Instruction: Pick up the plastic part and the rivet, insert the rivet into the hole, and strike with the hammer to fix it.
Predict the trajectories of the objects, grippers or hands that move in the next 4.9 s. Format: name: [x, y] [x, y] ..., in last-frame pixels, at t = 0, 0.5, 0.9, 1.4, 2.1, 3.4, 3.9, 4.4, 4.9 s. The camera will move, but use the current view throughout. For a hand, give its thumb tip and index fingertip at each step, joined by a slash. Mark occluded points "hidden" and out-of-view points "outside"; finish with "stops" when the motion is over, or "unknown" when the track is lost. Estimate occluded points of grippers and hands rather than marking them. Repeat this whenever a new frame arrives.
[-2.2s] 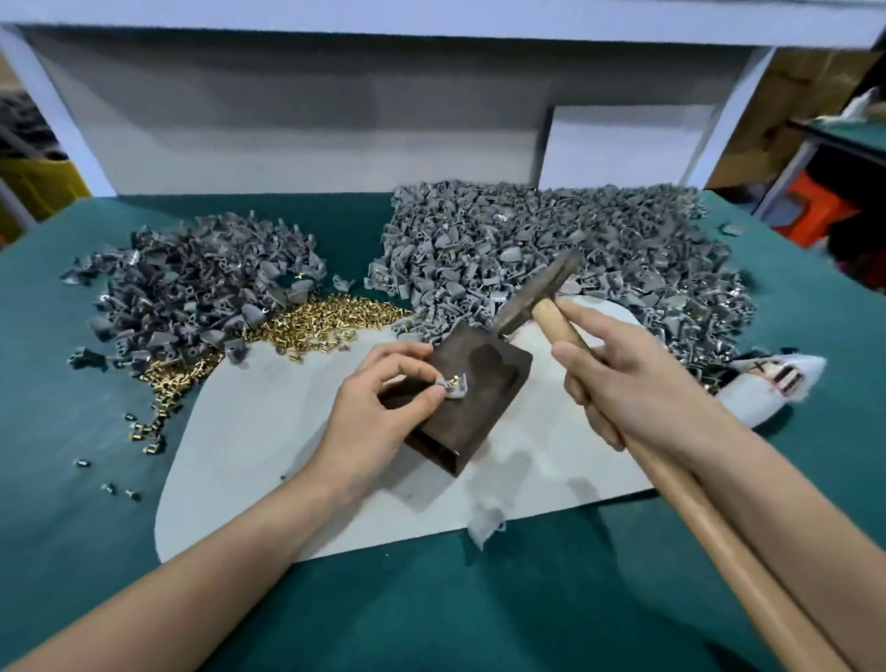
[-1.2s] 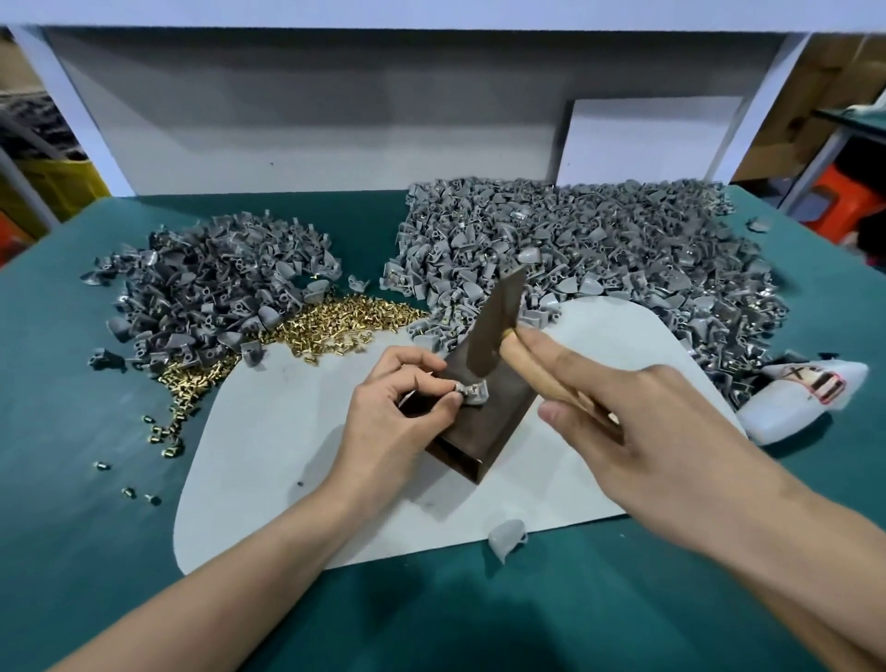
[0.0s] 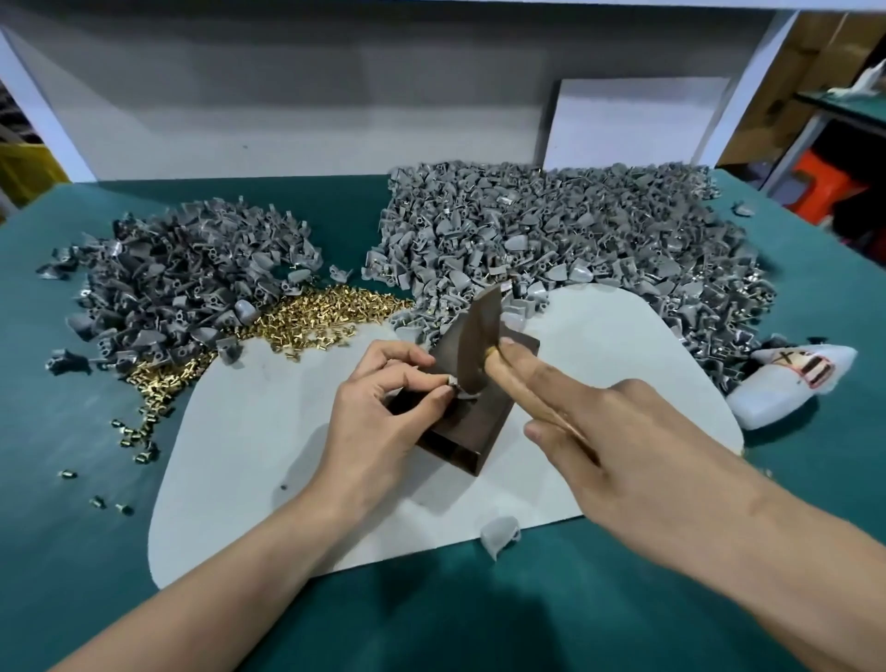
wooden-handled hammer: [574, 431] [647, 448] [646, 458] [639, 445] [609, 433] [573, 508] stops
gray plastic part with rivet: [461, 389] [511, 388] [520, 394] [517, 349] hidden hidden hidden hidden hidden
brass rivet: hidden hidden hidden hidden hidden hidden hidden [332, 320] [444, 357]
left hand: [456, 388]/[461, 387] [509, 398]/[496, 402] [506, 395]/[524, 407] [509, 356]/[527, 326] [299, 262]/[305, 266] [315, 344]/[333, 316] [304, 327]/[310, 293] [326, 305]/[331, 273] [273, 462]/[297, 441]
right hand: [514, 413]/[476, 320] [589, 341]/[570, 322] [586, 349]/[572, 340] [586, 351]/[573, 336] [561, 384]/[566, 333] [454, 391]/[449, 389] [446, 373]/[433, 363] [330, 324]/[324, 301] [439, 361]/[442, 367]

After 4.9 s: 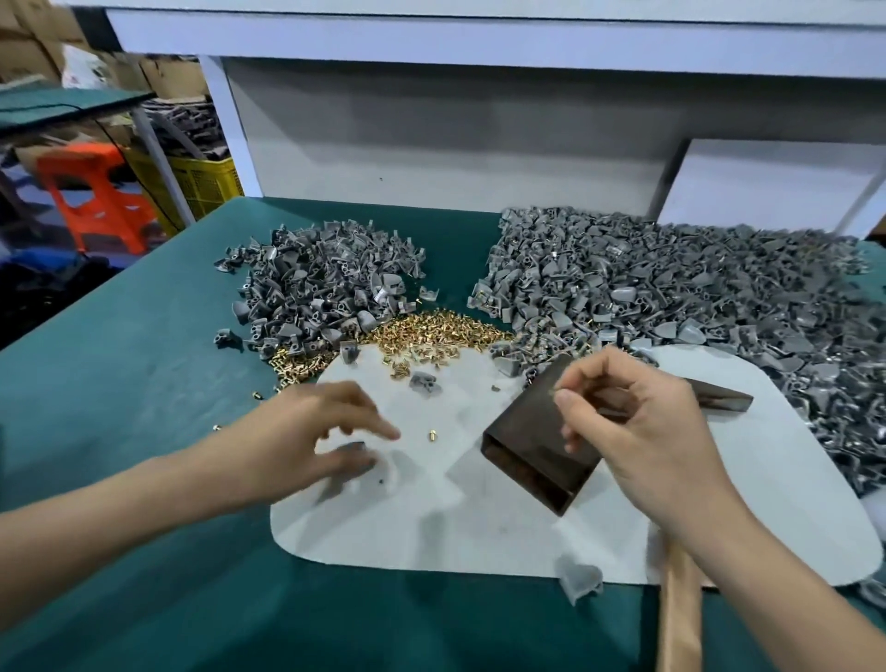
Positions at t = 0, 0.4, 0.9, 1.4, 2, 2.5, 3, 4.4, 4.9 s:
wooden-handled hammer: [681, 554] [681, 554] [681, 554] [681, 554] [681, 554] [681, 554] [681, 554] [681, 554] [818, 524]
gray plastic part: [352, 452] [544, 412] [561, 433] [559, 424] [559, 441] [557, 438] stops
brass rivet: [555, 392] [571, 417] [570, 437] [567, 433] [570, 444] [568, 441] [567, 440] [568, 429] [553, 432]
left hand: [381, 456]/[403, 441] [536, 400]/[560, 396] [559, 422]/[564, 416] [562, 421]/[571, 419] [569, 429]/[570, 435] [570, 425]/[573, 432] [569, 422]/[572, 431] [560, 425]/[562, 423] [553, 438]/[556, 419]
right hand: [547, 395]/[554, 401] [561, 420]/[565, 419] [569, 444]/[574, 444] [560, 437]/[566, 439] [567, 440]/[571, 448] [566, 444]/[568, 446] [567, 441]/[571, 445] [638, 432]/[695, 444] [711, 419]/[701, 421]

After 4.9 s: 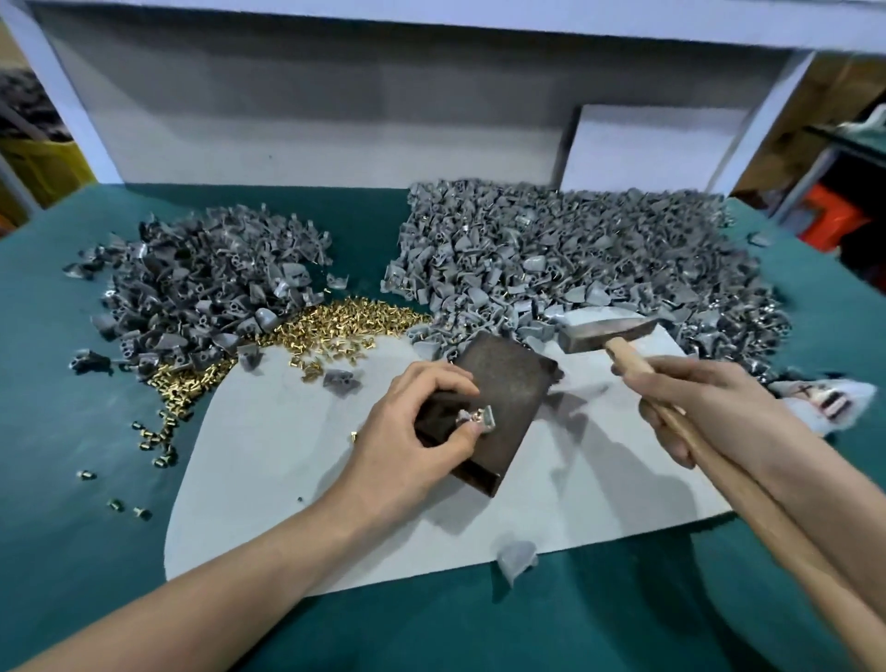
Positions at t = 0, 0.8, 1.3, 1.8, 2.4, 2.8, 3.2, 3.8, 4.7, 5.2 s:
wooden-handled hammer: [720, 468] [637, 500] [616, 498] [566, 457] [556, 436] [622, 417] [606, 499] [591, 494] [542, 437] [563, 444]
gray plastic part: [478, 418] [475, 404] [474, 403] [469, 409] [474, 399] [481, 393] [477, 395] [481, 404] stops
brass rivet: [478, 414] [475, 398] [477, 398] [479, 396] [482, 393] [483, 391] [476, 388] [479, 395] [482, 400] [485, 401]
left hand: [479, 421]/[480, 400] [459, 405]/[465, 398] [460, 403]/[461, 402] [460, 402]/[459, 406] [459, 400]/[461, 404] [465, 404]/[466, 388] [472, 392]/[472, 400] [469, 395]/[468, 404] [467, 405]/[472, 402] [469, 403]/[472, 405]
right hand: [623, 378]/[614, 381] [525, 366]/[516, 383] [517, 387]/[484, 372] [501, 405]/[481, 403] [507, 386]/[488, 369] [562, 346]/[546, 345] [575, 369]/[577, 400] [574, 390]/[555, 413] [517, 393]/[482, 356] [503, 413]/[471, 386]

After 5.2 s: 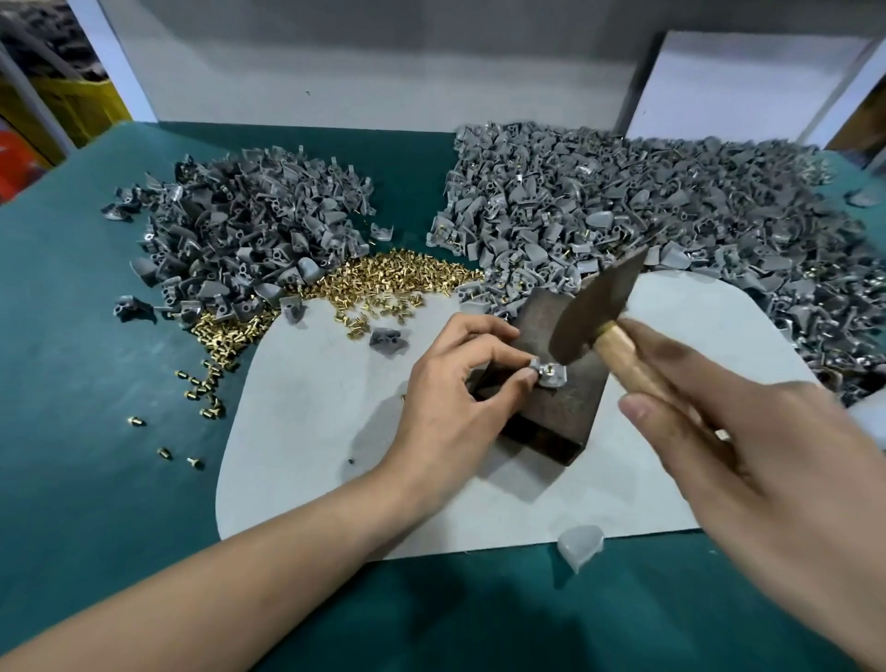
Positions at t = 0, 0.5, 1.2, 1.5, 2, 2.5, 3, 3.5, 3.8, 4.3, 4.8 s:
wooden-handled hammer: [713, 436] [685, 457] [703, 444] [670, 444] [699, 474] [696, 472] [715, 435] [706, 449] [694, 456] [764, 466] [737, 480]
gray plastic part: [550, 374] [543, 371] [535, 362] [528, 362] [523, 356] [529, 361] [538, 366] [534, 363] [534, 364] [537, 371] [508, 348]
brass rivet: [550, 370] [544, 367] [537, 362] [534, 359] [530, 355] [535, 360] hidden hidden hidden hidden hidden
left hand: [530, 372]/[535, 373] [530, 371]/[534, 373] [510, 362]/[521, 354] [515, 361]/[527, 344] [521, 344]/[530, 332] [522, 354]/[537, 331] [535, 361]/[535, 348] [527, 358]/[528, 350] [530, 356]/[528, 347] [529, 367]/[530, 352] [493, 345]/[496, 343]
right hand: [594, 387]/[551, 354] [601, 397]/[574, 349] [599, 401]/[567, 341] [609, 412]/[555, 338] [653, 378]/[586, 354] [646, 370]/[582, 350] [650, 365]/[607, 296] [628, 367]/[591, 323] [602, 371]/[576, 363] [674, 339]/[653, 303] [677, 377]/[687, 335]

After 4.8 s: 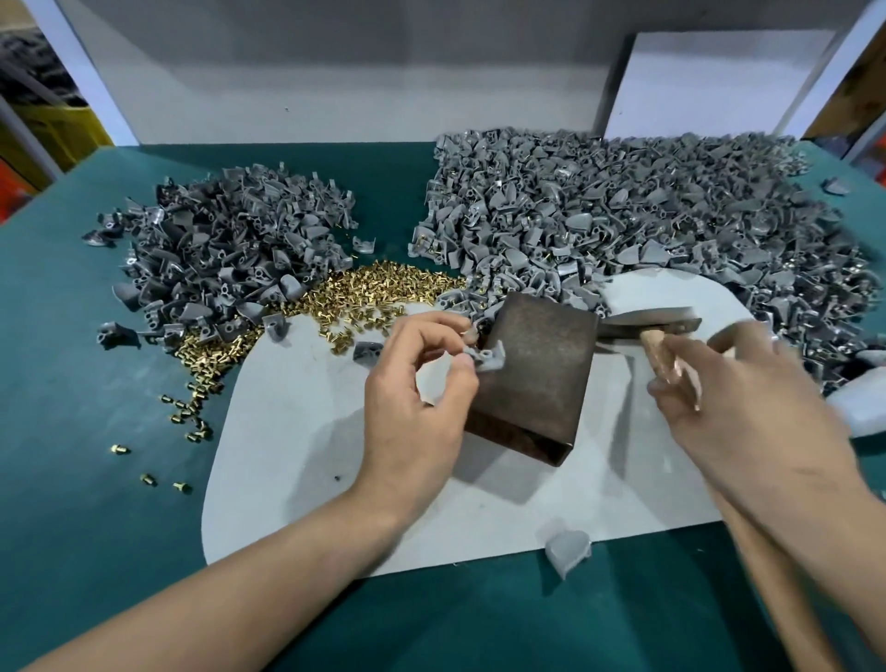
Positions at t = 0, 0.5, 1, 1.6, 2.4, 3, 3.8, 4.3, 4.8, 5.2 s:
wooden-handled hammer: [720, 478] [687, 497] stops
gray plastic part: [486, 358] [469, 345] [495, 369] [510, 377] [514, 361] stops
left hand: [471, 355]/[474, 353] [452, 343]/[456, 340] [485, 358]/[492, 346] [499, 367]/[500, 360] [526, 375]/[518, 341] [523, 375]/[514, 349] [524, 376]/[517, 347] [523, 380]/[516, 349] [526, 376]/[517, 350] [520, 374]/[514, 362]
right hand: [659, 377]/[667, 334] [481, 353]/[475, 343] [515, 338]/[505, 341] [508, 366]/[506, 364] [518, 363]/[524, 358] [524, 362]/[529, 371] stops

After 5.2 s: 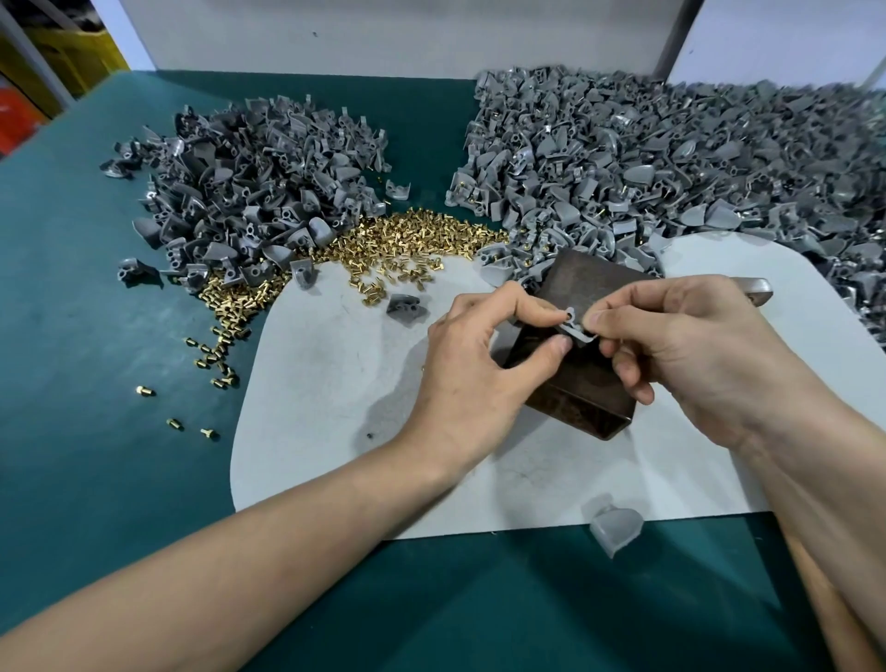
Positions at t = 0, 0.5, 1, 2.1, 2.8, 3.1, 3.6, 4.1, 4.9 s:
wooden-handled hammer: [789, 527] [789, 527] [789, 527] [789, 527] [789, 527] [789, 527] [789, 527] outside hidden
gray plastic part: [573, 328] [576, 333] [573, 329] [573, 326] [574, 328] [572, 328] [576, 333] [584, 349] [576, 340]
brass rivet: [581, 327] [581, 327] [578, 331] [580, 326] [580, 324] [581, 325] [583, 327] [588, 344] [578, 336]
left hand: [576, 339]/[573, 324] [576, 345]/[560, 341] [582, 335]/[567, 315] [576, 336]/[568, 310] [576, 342]/[567, 325] [577, 342]/[564, 328] [577, 353]/[559, 312] [573, 351]/[578, 334] [557, 340]/[562, 341]
right hand: [579, 321]/[586, 335] [584, 319]/[589, 332] [576, 329]/[580, 338] [576, 322]/[582, 331] [572, 324]/[580, 330] [576, 322]/[579, 334] [692, 276]/[722, 305] [764, 379]/[757, 366] [736, 373]/[725, 289]

